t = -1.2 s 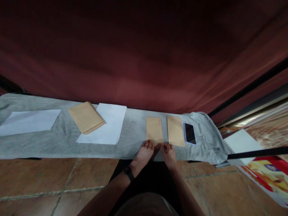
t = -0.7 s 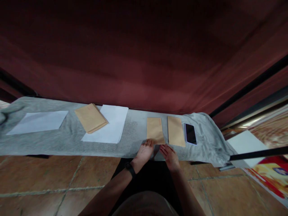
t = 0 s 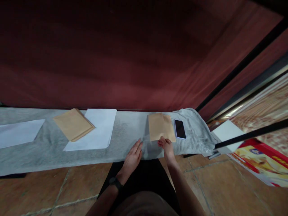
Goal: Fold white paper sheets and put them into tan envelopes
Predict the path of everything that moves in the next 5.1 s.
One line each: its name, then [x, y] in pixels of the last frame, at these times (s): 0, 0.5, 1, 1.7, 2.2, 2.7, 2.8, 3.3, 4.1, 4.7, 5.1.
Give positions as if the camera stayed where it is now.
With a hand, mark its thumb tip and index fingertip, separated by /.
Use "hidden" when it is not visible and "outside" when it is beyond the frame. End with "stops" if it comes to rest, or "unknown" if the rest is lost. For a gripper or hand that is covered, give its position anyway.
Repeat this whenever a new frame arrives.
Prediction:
tan envelope: [158, 127] [167, 127] stops
white paper sheet: [98, 130] [98, 130] [98, 130] [98, 130] [98, 130] [98, 129] [98, 129] [103, 131] [136, 135] stops
left hand: [140, 152]/[142, 144] [139, 152]/[144, 145] [140, 152]/[144, 145] [140, 152]/[144, 146] [124, 147]/[121, 139] [105, 147]/[106, 145] [103, 148]/[106, 145] [115, 146]/[117, 143] [138, 150]/[137, 142] [136, 133]/[137, 125] [132, 124]/[129, 119]
right hand: [161, 136]/[161, 141] [170, 136]/[171, 140] [171, 137]/[171, 141] [169, 142]/[168, 143] [161, 146]/[159, 144] [155, 147]/[152, 144] [155, 148]/[152, 145] [154, 147]/[152, 145] [149, 144]/[148, 140] [135, 128]/[133, 124] [137, 123]/[138, 118]

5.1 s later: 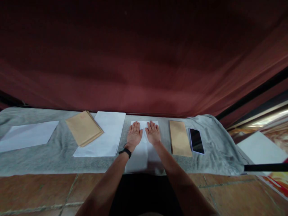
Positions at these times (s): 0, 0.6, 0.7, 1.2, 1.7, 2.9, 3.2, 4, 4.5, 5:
left hand: [141, 131]/[138, 124] [142, 150]/[143, 139] [142, 155]/[144, 144] [135, 171]/[135, 157] [132, 170]/[136, 167] [129, 150]/[127, 140] [129, 150]/[129, 142] [129, 151]/[132, 144] [129, 152]/[132, 146] [127, 154]/[131, 146]
right hand: [147, 129]/[148, 123] [148, 146]/[148, 137] [146, 152]/[146, 143] [158, 159]/[159, 149] [169, 164]/[163, 155] [161, 150]/[160, 150] [161, 150]/[160, 150] [150, 152]/[150, 144] [148, 153]/[148, 145] [150, 153]/[152, 144]

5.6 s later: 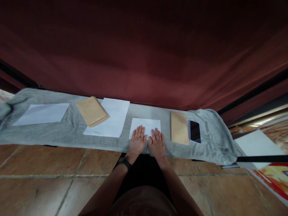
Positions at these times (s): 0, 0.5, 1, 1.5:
right hand: [150, 138]/[152, 131] [145, 132]/[147, 126] [145, 128]/[147, 121] [151, 128]/[154, 121]

